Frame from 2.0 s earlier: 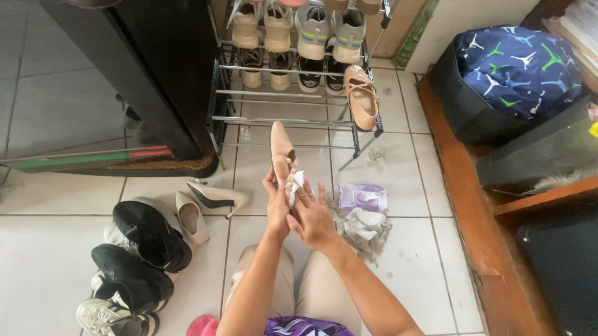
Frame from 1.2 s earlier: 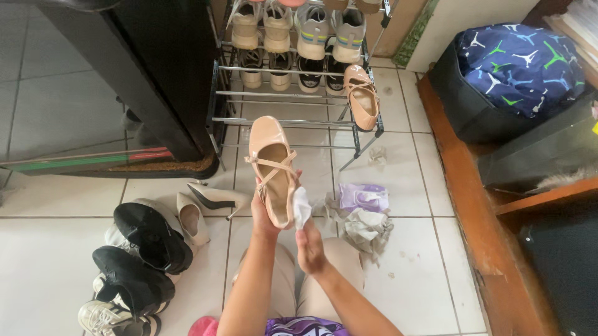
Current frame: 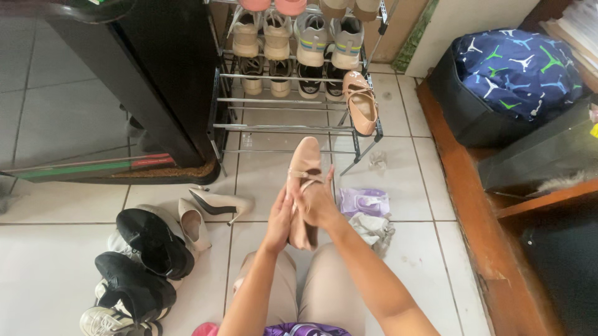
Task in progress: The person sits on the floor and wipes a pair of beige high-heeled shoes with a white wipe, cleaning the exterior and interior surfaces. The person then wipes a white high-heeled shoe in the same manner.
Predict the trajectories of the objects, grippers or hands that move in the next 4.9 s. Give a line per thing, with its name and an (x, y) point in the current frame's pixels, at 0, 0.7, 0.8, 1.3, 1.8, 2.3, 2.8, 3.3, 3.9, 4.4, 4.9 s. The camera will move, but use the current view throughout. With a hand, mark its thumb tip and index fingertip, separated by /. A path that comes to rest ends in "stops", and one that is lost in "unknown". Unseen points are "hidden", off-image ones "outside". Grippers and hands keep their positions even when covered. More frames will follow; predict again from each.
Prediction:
beige cross-strap heeled shoe: (304, 185) (281, 175) (284, 180) (287, 181) (298, 182) (295, 182) (298, 184) (291, 184) (304, 198) (308, 200) (309, 202)
white wipe: (313, 196) (287, 194) (291, 205) (290, 195) hidden hidden hidden (311, 191) (303, 172) (314, 156) (324, 145)
left hand: (287, 194)/(289, 182) (262, 185)/(280, 180) (263, 187)/(281, 182) (269, 189)/(290, 184) (280, 188)/(295, 183) (273, 186)/(287, 180) (277, 184)/(292, 178) (275, 185)/(282, 174) (290, 191)/(297, 180) (295, 194)/(302, 180) (289, 198)/(299, 187)
right hand: (290, 193)/(292, 185) (290, 217)/(287, 213) (295, 218)/(292, 213) (298, 206)/(290, 195) (290, 188)/(290, 171) (295, 221)/(293, 222) (296, 215)/(289, 214) (312, 202)/(306, 190) (309, 192)/(300, 178) (332, 166)/(319, 158) (330, 154)/(321, 147)

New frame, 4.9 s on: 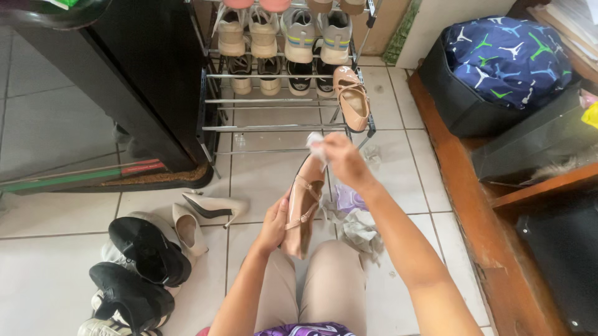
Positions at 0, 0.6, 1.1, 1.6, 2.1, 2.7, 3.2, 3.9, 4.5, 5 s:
beige cross-strap heeled shoe: (305, 203) (292, 195) (282, 188) (283, 191) (283, 183) (276, 177) (289, 182) (287, 189) (270, 192) (266, 186)
white wipe: (316, 145) (325, 160) (329, 180) (304, 199) (317, 200) (317, 212) (289, 197) (296, 202) (301, 205) (288, 232)
left hand: (284, 200)/(294, 188) (281, 201)/(296, 195) (264, 198)/(290, 191) (287, 196)/(296, 192) (273, 194)/(290, 188) (259, 193)/(274, 183) (267, 193)/(284, 187) (269, 201)/(287, 197) (251, 203)/(263, 194) (249, 199)/(261, 189)
right hand: (322, 154)/(312, 147) (320, 168)/(316, 157) (325, 189)/(322, 184) (315, 203)/(309, 202) (318, 217)/(315, 209) (320, 220)/(320, 216) (284, 224)/(279, 208) (283, 220)/(278, 213) (306, 220)/(303, 213) (293, 245)/(285, 240)

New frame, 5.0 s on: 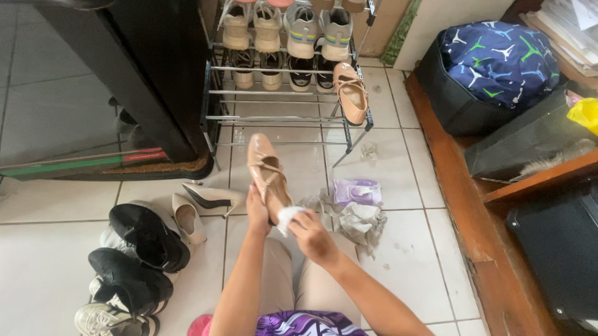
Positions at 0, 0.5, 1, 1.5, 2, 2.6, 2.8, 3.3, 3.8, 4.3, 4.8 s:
beige cross-strap heeled shoe: (267, 177) (296, 151) (313, 100) (312, 91) stops
white wipe: (290, 217) (319, 196) (316, 157) (313, 121) (317, 166) (285, 194) (258, 191) (238, 210) (242, 221) (281, 201) (276, 201)
white high-heeled shoe with bow: (211, 197) (211, 197) (211, 197) (211, 197) (211, 197) (211, 197) (211, 197) (205, 206) (229, 199) (232, 199) (244, 188)
left hand: (251, 187)/(263, 178) (277, 157)/(290, 154) (298, 102)/(307, 101) (297, 104)/(291, 100) (294, 135)/(286, 125) (269, 215)/(273, 213) (230, 212)/(227, 208) (215, 215)/(211, 213) (225, 211)/(226, 207) (252, 214)/(248, 213) (246, 221)/(250, 220)
right hand: (294, 230)/(286, 224) (307, 200)/(322, 172) (323, 124)/(327, 108) (324, 117)/(330, 88) (328, 161)/(328, 151) (290, 181)/(292, 179) (267, 184)/(270, 179) (240, 210)/(235, 208) (247, 222)/(239, 215) (288, 200)/(289, 195) (285, 194)/(278, 194)

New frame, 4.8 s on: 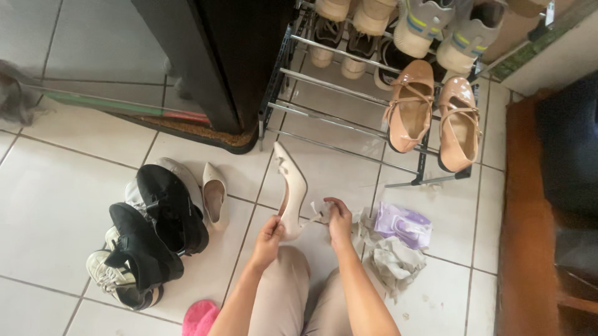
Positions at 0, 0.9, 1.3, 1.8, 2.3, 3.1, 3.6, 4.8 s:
white wipe: (320, 210) (345, 226) (323, 212) (339, 220) (333, 229) (352, 224) (330, 248) (331, 229)
white high-heeled shoe with bow: (292, 189) (324, 201) (341, 207) (345, 229) (342, 230) (343, 231) (356, 227) (330, 202)
left hand: (282, 225)/(286, 225) (302, 216)/(305, 221) (325, 247)/(317, 234) (328, 257)/(318, 242) (306, 235)/(311, 232) (305, 219)/(315, 223) (317, 230)/(323, 229) (308, 215)/(327, 204)
right hand: (332, 206)/(324, 202) (362, 214)/(358, 202) (334, 233)/(330, 222) (355, 243)/(353, 223) (330, 258)/(332, 234) (345, 247)/(347, 240) (342, 253)/(335, 242) (324, 243)/(327, 232)

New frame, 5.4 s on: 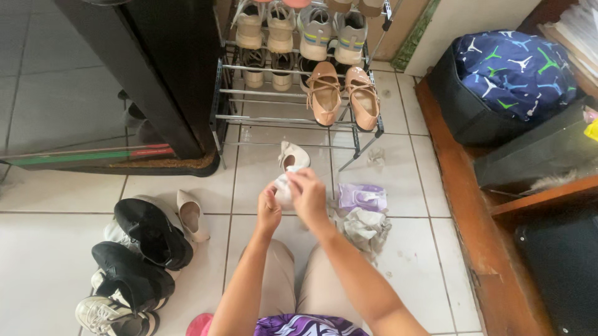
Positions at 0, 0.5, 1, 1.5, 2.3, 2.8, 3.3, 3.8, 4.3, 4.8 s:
white wipe: (286, 181) (291, 175) (296, 185) (315, 175) (312, 162) (304, 172) (308, 192) (311, 185) (306, 206) (330, 206)
white high-heeled shoe with bow: (291, 168) (286, 162) (294, 181) (294, 179) (306, 188) (304, 188) (304, 177) (301, 176) (301, 169) (298, 176)
left hand: (268, 190)/(288, 183) (267, 186)/(289, 172) (268, 178)/(290, 174) (296, 186)/(299, 177) (297, 186)/(311, 168) (295, 188)/(311, 173) (279, 182)/(294, 158) (284, 189)/(292, 160) (279, 183)/(290, 154) (281, 192)/(286, 155)
right hand: (291, 184)/(289, 175) (291, 178)/(288, 169) (303, 195)/(303, 187) (323, 172)/(319, 169) (317, 179)/(317, 169) (314, 172)/(313, 159) (315, 191)/(317, 184) (309, 192)/(310, 186) (314, 201)/(317, 188) (330, 198)/(321, 192)

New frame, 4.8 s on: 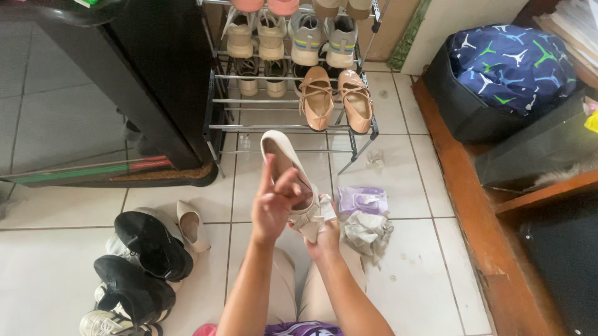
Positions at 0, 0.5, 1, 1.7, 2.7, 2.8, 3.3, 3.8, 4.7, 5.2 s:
white wipe: (325, 209) (317, 191) (288, 186) (307, 186) (317, 157) (309, 162) (290, 177) (301, 167) (297, 149) (291, 166)
white high-heeled shoe with bow: (292, 180) (268, 170) (274, 209) (252, 188) (263, 214) (260, 213) (253, 210) (260, 210) (263, 211) (259, 217)
left hand: (273, 198)/(278, 160) (305, 200)/(308, 203) (311, 215)/(304, 206) (284, 197)/(299, 193) (265, 185)/(309, 178) (260, 183)/(307, 175) (271, 181)/(306, 182) (259, 178)/(305, 172) (261, 180)/(288, 175) (260, 182)/(293, 172)
right hand: (325, 201)/(316, 195) (322, 197)/(319, 191) (299, 197)/(289, 190) (318, 195)/(308, 184) (309, 190)/(315, 165) (305, 198)/(310, 171) (309, 190)/(300, 167) (301, 194)/(300, 172) (305, 176)/(301, 158) (293, 195)/(286, 178)

